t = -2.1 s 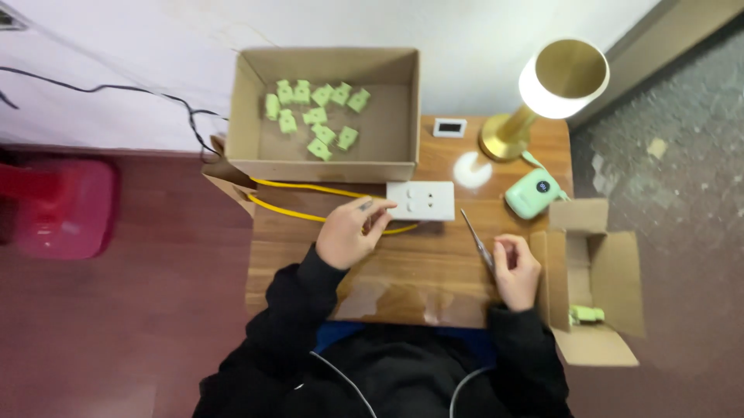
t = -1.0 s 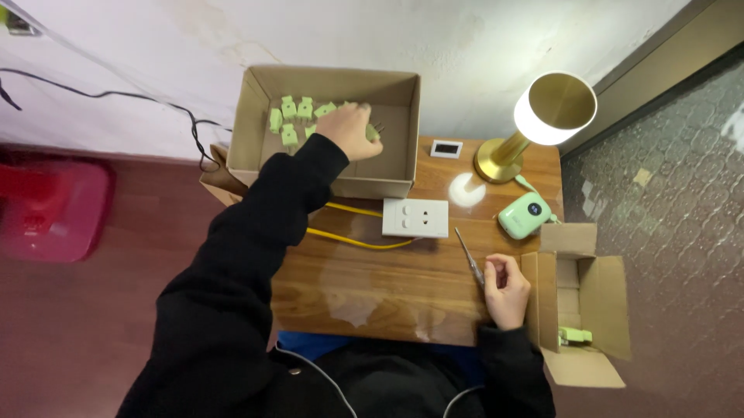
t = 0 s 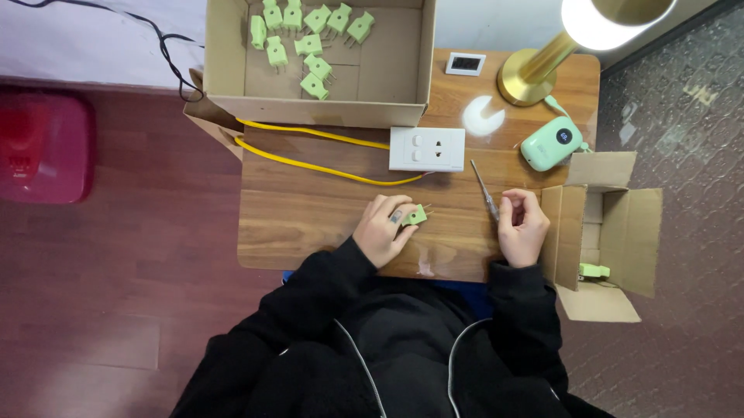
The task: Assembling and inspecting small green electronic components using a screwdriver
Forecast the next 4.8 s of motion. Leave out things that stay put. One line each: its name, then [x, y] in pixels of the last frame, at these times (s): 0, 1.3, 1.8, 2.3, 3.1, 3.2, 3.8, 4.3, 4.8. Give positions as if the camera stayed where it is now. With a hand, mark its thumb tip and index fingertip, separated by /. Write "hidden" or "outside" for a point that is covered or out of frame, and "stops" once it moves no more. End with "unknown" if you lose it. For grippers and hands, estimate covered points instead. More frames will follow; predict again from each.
clear-handled screwdriver: [486, 194] [451, 209] [440, 205] [436, 205] [430, 216] [430, 215] [428, 209] [430, 215] [427, 217]
right hand: [506, 198]/[505, 194] [441, 205]/[451, 203] [423, 202]/[440, 206] [421, 201]/[436, 204] [432, 216]/[420, 211] [434, 211]/[420, 211] [421, 212]/[422, 199] [418, 222]/[416, 216] [422, 225]/[425, 211]

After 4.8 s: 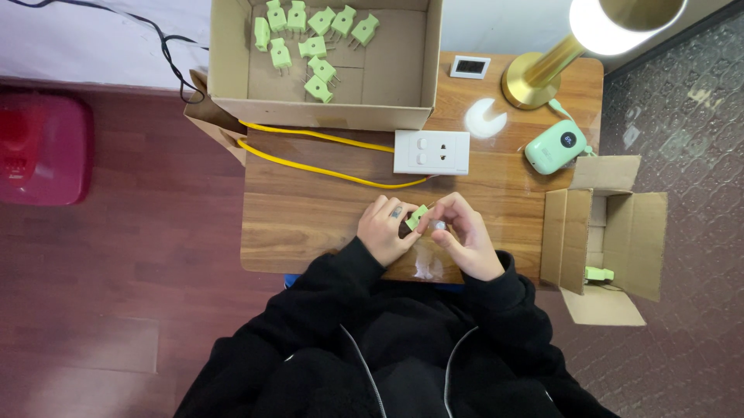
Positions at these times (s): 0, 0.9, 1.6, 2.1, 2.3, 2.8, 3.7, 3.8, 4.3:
right hand: [430, 232]/[431, 217] [437, 215]/[431, 200] [434, 221]/[426, 203] [447, 211]/[424, 203] [428, 224]/[440, 207] [439, 214]/[427, 199] [424, 222]/[438, 213] [432, 216]/[432, 211] [428, 220]/[435, 209]

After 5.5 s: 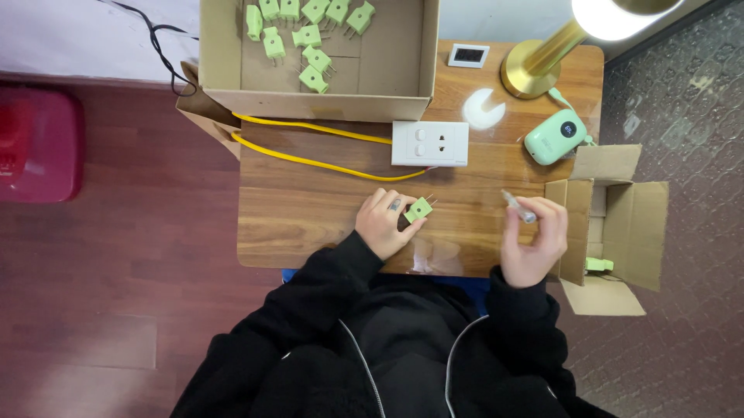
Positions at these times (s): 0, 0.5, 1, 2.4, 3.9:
clear-handled screwdriver: [516, 206] [494, 189] stops
right hand: [510, 206]/[519, 200] [503, 208]/[507, 195] [466, 213]/[460, 202] [426, 226]/[429, 206] [440, 203]/[436, 196]

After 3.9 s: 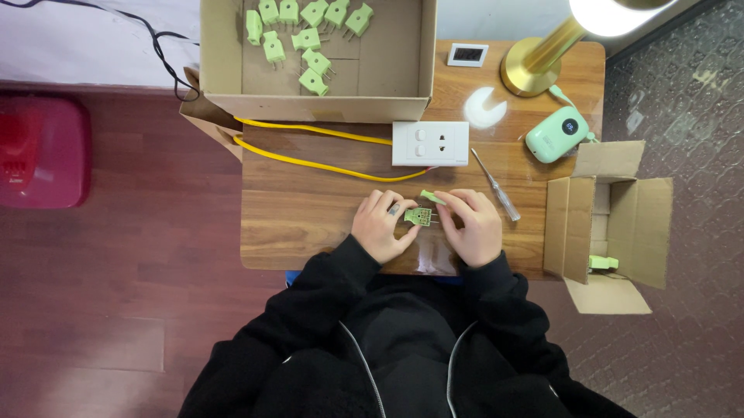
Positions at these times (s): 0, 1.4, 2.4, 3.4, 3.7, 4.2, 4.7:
green plug cover: [432, 197] [459, 191] stops
brass plug pin: [434, 214] [435, 211] [447, 198] stops
brass plug pin: [434, 222] [434, 220] [434, 220] [437, 210] [444, 205] stops
left hand: [417, 228]/[415, 207] [419, 227]/[415, 209] [419, 227]/[415, 208] [418, 227]/[414, 208] [419, 226]/[415, 208] [420, 227]/[415, 207] [409, 182]/[416, 175]
right hand: [441, 204]/[436, 197] [436, 211]/[437, 213] [456, 203]/[458, 206] [448, 215]/[448, 214] [452, 210]/[452, 211] [430, 226]/[430, 208] [430, 225]/[431, 207]

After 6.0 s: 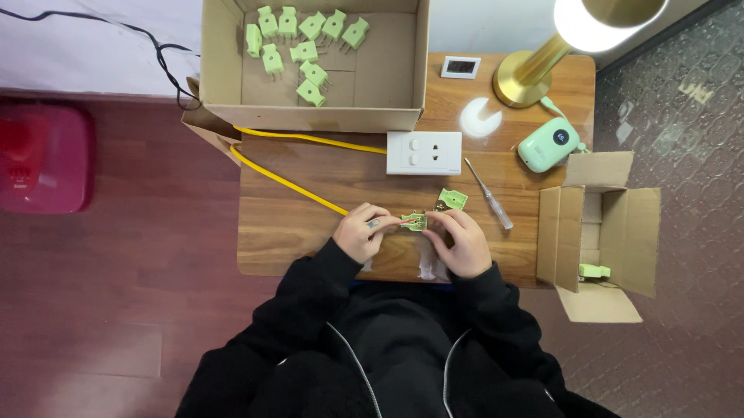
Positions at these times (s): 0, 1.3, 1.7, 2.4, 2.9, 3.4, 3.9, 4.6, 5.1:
brass plug pin: [441, 206] [441, 206] [441, 206] [441, 206] [441, 206] [441, 206] [438, 208] [424, 216] [425, 216]
brass plug pin: [437, 209] [439, 209] [432, 211] [426, 222] stops
right hand: [425, 229]/[426, 214] [447, 212]/[445, 211] [441, 213]/[439, 213] [434, 220]/[429, 223] [435, 227]/[429, 231] [447, 215]/[444, 211] [444, 212]/[441, 211] [434, 213]/[429, 217] [436, 215]/[432, 221]

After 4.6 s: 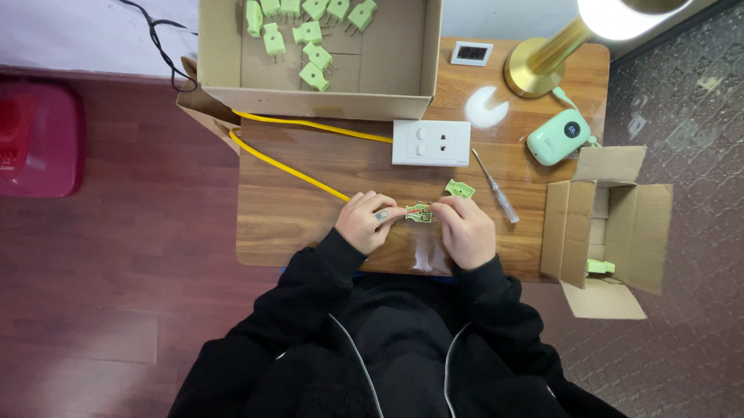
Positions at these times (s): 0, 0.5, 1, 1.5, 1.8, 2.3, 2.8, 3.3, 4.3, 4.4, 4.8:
green plug cover: [459, 189] [459, 189] [459, 189] [456, 191] [455, 190] [451, 195] [451, 192] [433, 206] [420, 212] [420, 213] [416, 222]
left hand: [399, 212]/[403, 214] [398, 212]/[403, 213] [399, 213]/[403, 213] [399, 213]/[403, 214] [398, 212]/[402, 213] [400, 212]/[403, 212] [398, 211]/[403, 214] [398, 212]/[403, 214] [401, 214]/[400, 213] [405, 215]/[403, 212] [416, 228]/[419, 215]
right hand: [439, 207]/[434, 211] [441, 209]/[437, 215] [428, 211]/[437, 215] [452, 201]/[458, 190] [456, 199]/[460, 188] [461, 201]/[455, 192] [452, 204]/[459, 184] [434, 217]/[438, 197] [423, 223]/[424, 207] [423, 222]/[424, 208] [425, 229]/[424, 226]

